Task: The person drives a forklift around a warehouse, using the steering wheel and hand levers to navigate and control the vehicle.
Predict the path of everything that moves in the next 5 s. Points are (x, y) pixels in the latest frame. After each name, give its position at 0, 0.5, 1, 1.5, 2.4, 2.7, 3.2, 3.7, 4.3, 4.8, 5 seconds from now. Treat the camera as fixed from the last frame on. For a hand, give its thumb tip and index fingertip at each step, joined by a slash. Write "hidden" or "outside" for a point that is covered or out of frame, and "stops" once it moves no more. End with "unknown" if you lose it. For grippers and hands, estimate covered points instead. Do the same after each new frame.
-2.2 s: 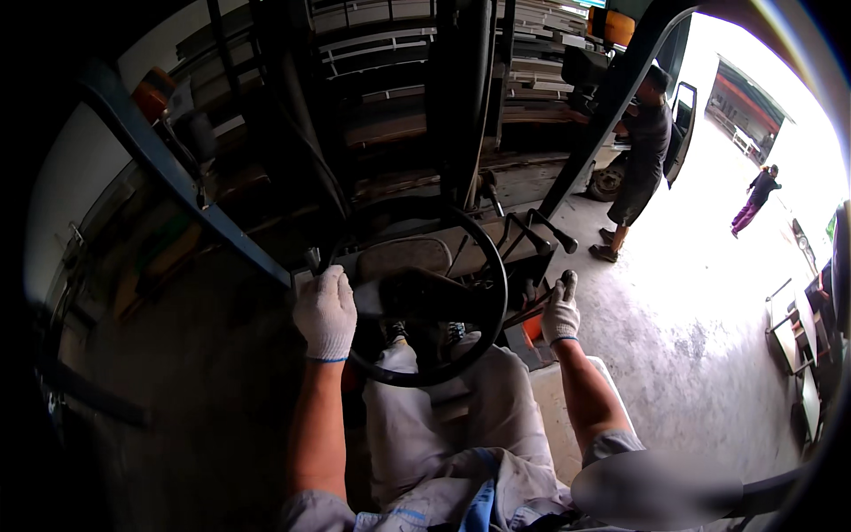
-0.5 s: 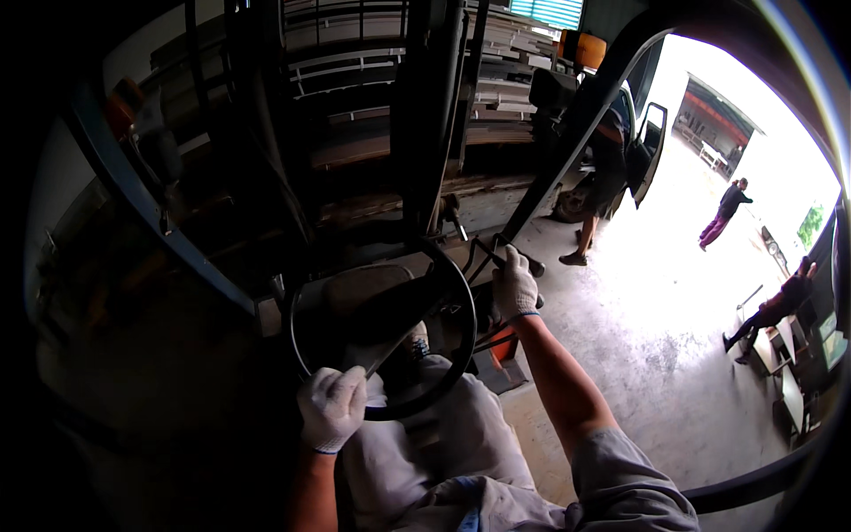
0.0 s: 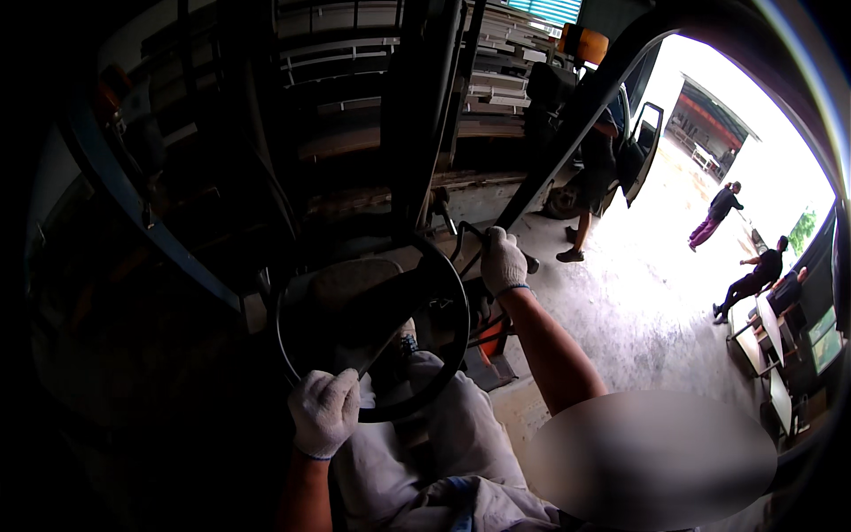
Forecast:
hydraulic lift lever with black knob: (481, 238) (478, 229) (480, 228) (477, 225) (472, 224) (472, 223) (475, 221) (477, 221) (481, 221) (481, 223) (489, 245)
left hand: (351, 380)/(351, 376) (334, 371)/(333, 365) (306, 342)/(304, 333) (305, 342)/(302, 334) (299, 339)/(297, 332) (299, 340)/(296, 332) (299, 350)/(298, 339) (301, 355)/(299, 346) stops
right hand: (480, 243)/(493, 237) (483, 239)/(489, 230) (483, 236)/(489, 224) (481, 231)/(487, 218) (482, 233)/(485, 222) (483, 233)/(486, 222) (486, 231)/(490, 220) (489, 231)/(492, 221) (492, 231)/(495, 221) (491, 234)/(495, 223) (494, 253)/(501, 243)

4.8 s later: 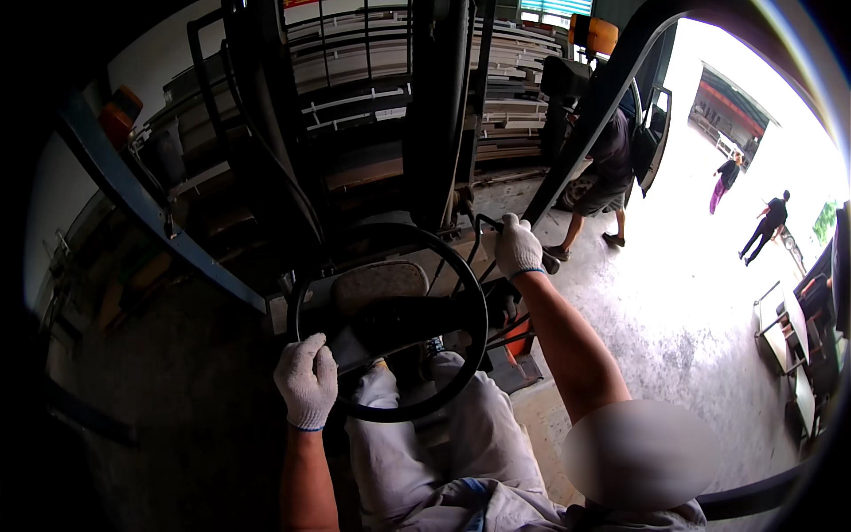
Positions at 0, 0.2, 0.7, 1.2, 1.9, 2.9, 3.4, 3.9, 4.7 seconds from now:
hydraulic lift lever with black knob: (496, 223) (504, 244) (503, 242) (494, 218) (502, 213) (496, 217) (502, 224) (500, 225) (516, 288)
hydraulic tilt lever with black knob: (548, 261) (548, 261) (548, 261) (548, 261) (536, 212) (532, 213) (540, 218) (542, 220) (552, 282)
right hand: (504, 233)/(508, 223) (507, 251)/(514, 241) (508, 255)/(518, 240) (502, 223)/(512, 204) (489, 215)/(508, 192) (477, 224)/(497, 196) (482, 233)/(500, 201) (484, 236)/(501, 204) (529, 349)/(531, 331)

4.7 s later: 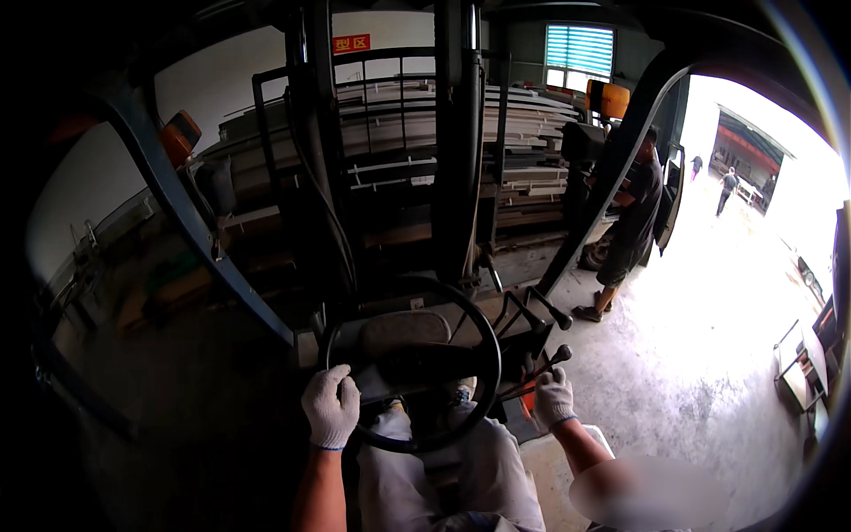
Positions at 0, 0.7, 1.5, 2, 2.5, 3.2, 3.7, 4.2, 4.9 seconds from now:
black steering wheel: (411, 364) (406, 368) (383, 384) (377, 413) (374, 417) (363, 434) (350, 438) (326, 440) (253, 430)
long gear shift lever: (529, 388) (536, 433) (529, 461) (527, 477) (527, 488) (525, 505) (522, 511) (516, 524) outside
orange forklift: (410, 330) (405, 333) (394, 344) (380, 366) (378, 369) (375, 380) (370, 385) (356, 388) (338, 390)
left hand: (346, 378)/(346, 370) (339, 380)/(341, 373) (494, 367)/(493, 367) (335, 315)/(334, 307) (444, 322)/(448, 313) (342, 320)/(342, 307) (318, 325)/(318, 315) (274, 346)/(276, 345) (240, 470)/(231, 463)
right hand: (536, 396)/(539, 379) (561, 445)/(562, 440) (550, 472)/(551, 467) (551, 487)/(551, 484) (552, 499)/(552, 497) (551, 513)/(552, 510) (553, 521)/(553, 518) (553, 528)/(554, 524) outside/(557, 522)

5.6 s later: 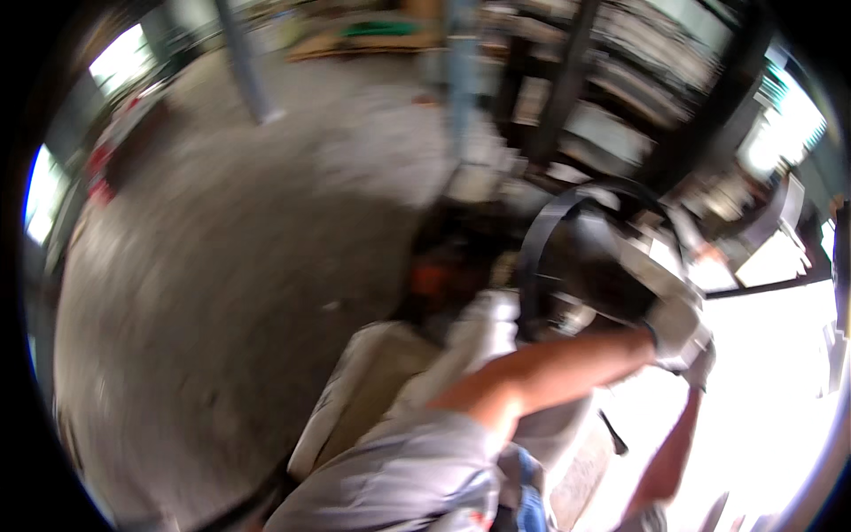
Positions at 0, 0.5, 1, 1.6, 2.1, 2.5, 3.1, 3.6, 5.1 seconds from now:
black steering wheel: (605, 277) (585, 283) (574, 271) (552, 273) (638, 327) (638, 295) (703, 277) (733, 270) (779, 301)
hydraulic lift lever with black knob: hidden hidden (685, 288) (687, 298) (677, 309) (688, 313) (729, 333) (765, 364) (783, 385)
hydraulic tilt lever with black knob: (711, 339) (698, 320) (713, 317) (713, 309) (692, 328) (697, 334) (739, 361) (778, 391) (795, 381)
orange forklift: (585, 239) (583, 234) (611, 246) (630, 270) (648, 329) (644, 326) (698, 325) (745, 324) (775, 297)
left hand: (691, 339)/(688, 328) (691, 297)/(689, 293) (639, 180)/(634, 187) (474, 216)/(466, 222) (618, 372)/(618, 369) (678, 240)/(676, 238) (734, 220)/(731, 220) (771, 250)/(769, 247) (808, 320)/(807, 321)
right hand: (690, 325)/(695, 320) (670, 344)/(694, 338) (670, 325)/(695, 318) (665, 308)/(675, 308) (660, 310)/(658, 313) (653, 306)/(665, 308) (714, 326)/(718, 327) (756, 363)/(756, 371) (780, 388)/(781, 396)

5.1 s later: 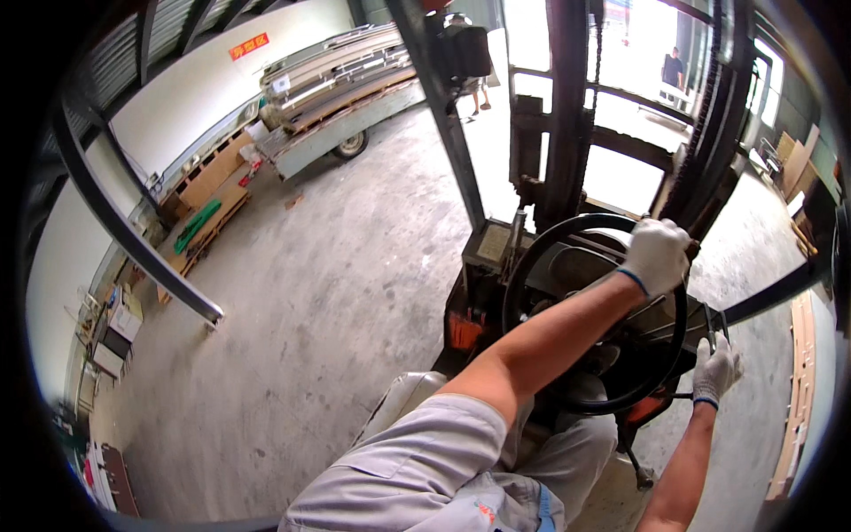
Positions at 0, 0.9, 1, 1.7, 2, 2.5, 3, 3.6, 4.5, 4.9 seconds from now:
black steering wheel: (596, 314) (476, 231) (473, 229) (465, 142) (464, 119) (452, 125) (452, 130) (435, 116) (441, 131) (431, 124)
hydraulic lift lever with black knob: (709, 332) hidden hidden (618, 196) (611, 158) (585, 157) (539, 154) stops
hydraulic tilt lever with black knob: (725, 331) hidden hidden (648, 207) (643, 160) (612, 167) (560, 170) stops
long gear shift lever: (637, 465) (637, 465) (637, 465) (637, 465) (637, 465) (637, 465) (637, 465) (458, 366) (523, 326) (491, 355)
orange forklift: (585, 273) (514, 213) (517, 209) (520, 144) (517, 119) (508, 136) (500, 146) (499, 128) (491, 133) (488, 137)
left hand: (678, 251)/(676, 251) (517, 144)/(524, 142) (532, 146)/(539, 145) (558, 151)/(563, 148) (546, 129)/(552, 127) (529, 119)/(533, 116) (523, 127)/(526, 124) (383, 166)/(381, 163) (390, 141)/(390, 133) (389, 146)/(389, 137)
right hand: (706, 344)/(718, 337) (646, 313)/(658, 327) (645, 312)/(656, 326) (621, 222)/(642, 239) (604, 197)/(629, 212) (578, 200)/(610, 207) (487, 264)/(533, 250) (455, 367)/(458, 381) (528, 330)/(528, 336) (503, 349)/(504, 355)

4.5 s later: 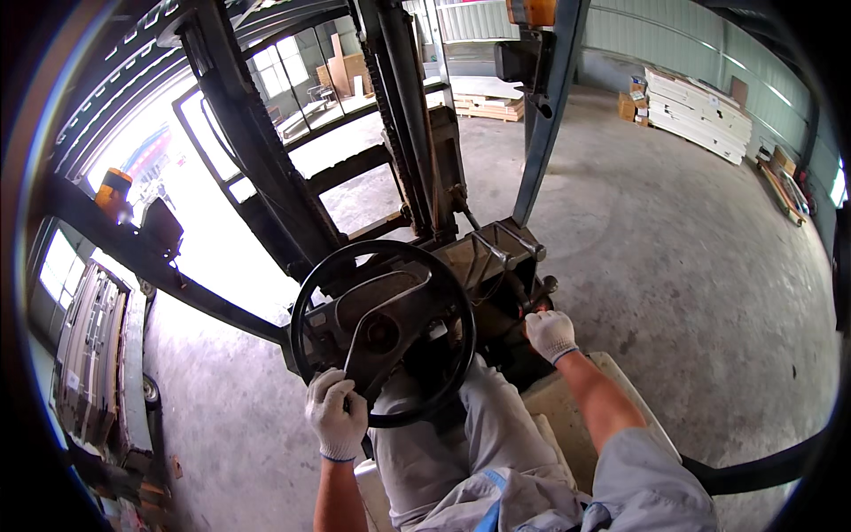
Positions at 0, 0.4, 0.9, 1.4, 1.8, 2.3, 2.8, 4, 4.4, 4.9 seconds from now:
black steering wheel: (383, 332) (382, 336) (379, 344) (386, 340) (392, 340) (403, 324) (394, 356) (382, 332) (401, 330) (416, 353)
long gear shift lever: (524, 326) (545, 345) (546, 340) (546, 342) (545, 344) (554, 344) (565, 328) (550, 367) (560, 355) (563, 364)
orange forklift: (379, 295) (377, 301) (377, 304) (384, 303) (389, 308) (389, 303) (395, 309) (423, 302) (458, 301) (455, 308)
left hand: (351, 395)/(351, 389) (368, 394)/(366, 388) (378, 398)/(375, 393) (387, 403)/(386, 396) (326, 355)/(324, 350) (507, 320)/(507, 316) (351, 351)/(346, 352) (349, 253)/(345, 249) (420, 241)/(420, 236) (447, 266)/(448, 265)
right hand: (528, 323)/(533, 323) (540, 338)/(544, 338) (546, 335)/(549, 329) (543, 340)/(549, 338) (547, 343)/(552, 338) (558, 336)/(562, 332) (570, 324)/(575, 320) (553, 390)/(554, 388) (559, 386)/(559, 381) (570, 388)/(570, 386)

